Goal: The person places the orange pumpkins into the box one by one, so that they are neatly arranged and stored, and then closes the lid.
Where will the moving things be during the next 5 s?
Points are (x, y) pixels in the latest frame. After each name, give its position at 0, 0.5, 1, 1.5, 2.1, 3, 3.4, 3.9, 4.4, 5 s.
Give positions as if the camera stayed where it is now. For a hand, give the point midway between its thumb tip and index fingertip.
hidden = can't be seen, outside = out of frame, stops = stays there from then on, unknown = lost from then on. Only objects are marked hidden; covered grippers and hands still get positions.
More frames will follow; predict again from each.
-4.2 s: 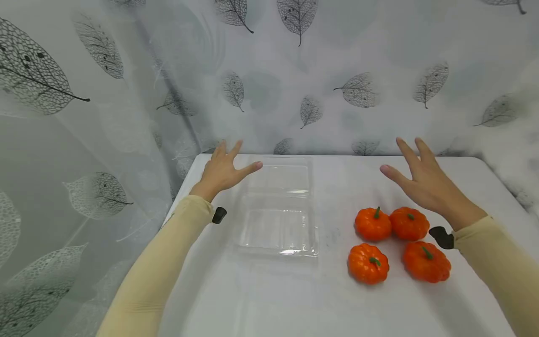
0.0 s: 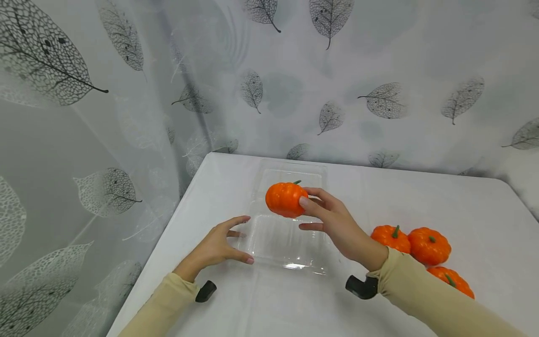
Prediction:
small orange pumpkin: (286, 199) (279, 188) (272, 205) (268, 217) (268, 221) (265, 219) (269, 218) (281, 220) stops
right hand: (302, 196) (294, 184) (283, 200) (277, 211) (277, 216) (278, 216) (285, 216) (305, 229) (318, 223) (376, 233)

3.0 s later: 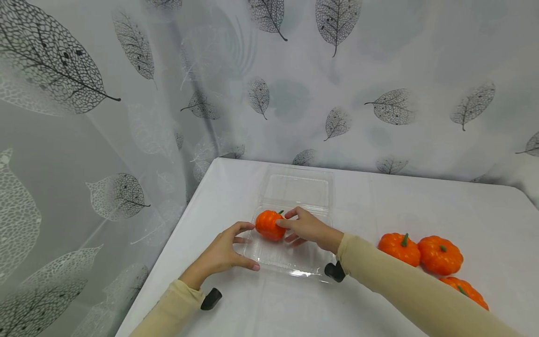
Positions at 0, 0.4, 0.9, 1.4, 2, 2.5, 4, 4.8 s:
small orange pumpkin: (271, 225) (274, 223) (286, 225) stops
small orange pumpkin: (465, 291) (465, 291) (465, 291) (465, 291) (465, 291) (465, 291) (465, 291) (434, 295)
right hand: (284, 221) (291, 222) (311, 235) (324, 229) (384, 240) (452, 259) (462, 305) (443, 304)

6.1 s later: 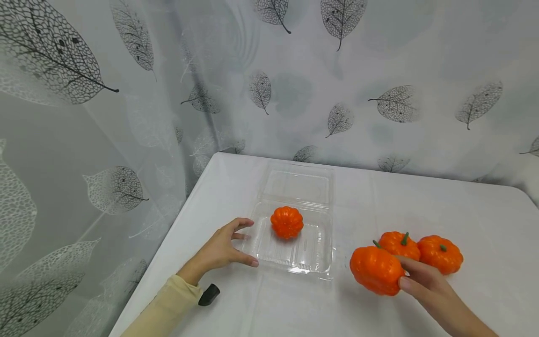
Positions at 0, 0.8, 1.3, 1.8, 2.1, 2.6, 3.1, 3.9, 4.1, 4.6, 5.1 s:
small orange pumpkin: (376, 271) (339, 229) (327, 221) (319, 224) (317, 223) (311, 222) (308, 227) (301, 245) stops
right hand: (392, 265) (357, 224) (342, 214) (330, 217) (327, 216) (322, 216) (321, 220) (306, 249) stops

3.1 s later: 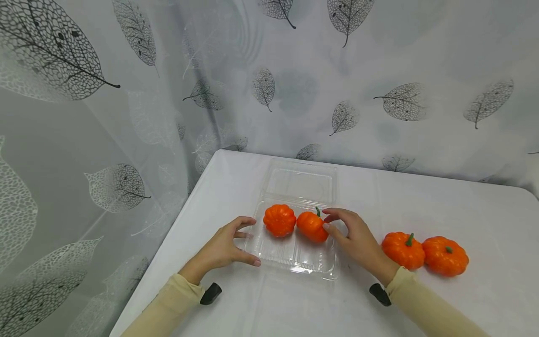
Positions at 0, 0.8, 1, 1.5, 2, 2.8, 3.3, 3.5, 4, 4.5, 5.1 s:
small orange pumpkin: (312, 227) (305, 245) (304, 245) (304, 245) (304, 244) (307, 239) (309, 233) (308, 233) (313, 227) stops
right hand: (325, 220) (310, 249) (311, 251) (312, 254) (313, 250) (315, 237) (319, 227) (318, 227) (323, 226) stops

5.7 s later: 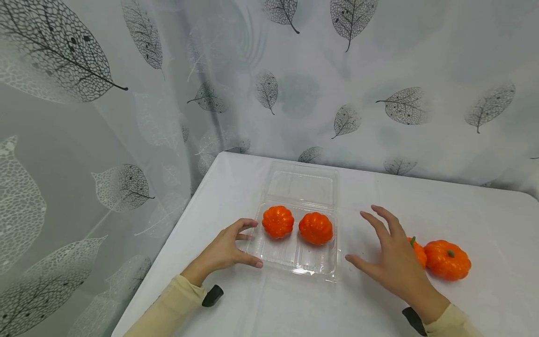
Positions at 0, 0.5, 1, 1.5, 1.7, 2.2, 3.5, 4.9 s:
small orange pumpkin: (417, 252) (417, 252) (417, 252) (417, 252) (406, 255) (398, 251) (333, 248) (287, 246)
right hand: (356, 235) (401, 233) (412, 245) (412, 259) (412, 260) (401, 256) (338, 247) (294, 244)

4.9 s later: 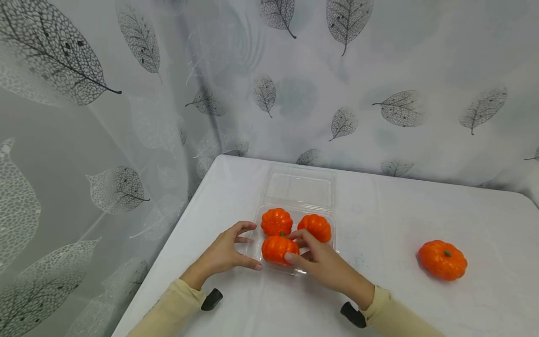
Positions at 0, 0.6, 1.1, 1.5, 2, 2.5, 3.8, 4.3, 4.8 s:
small orange pumpkin: (280, 250) (276, 251) (272, 251) stops
right hand: (288, 248) (284, 250) (279, 251) (274, 251) (276, 250) (276, 250) (379, 253) (427, 249) (444, 255)

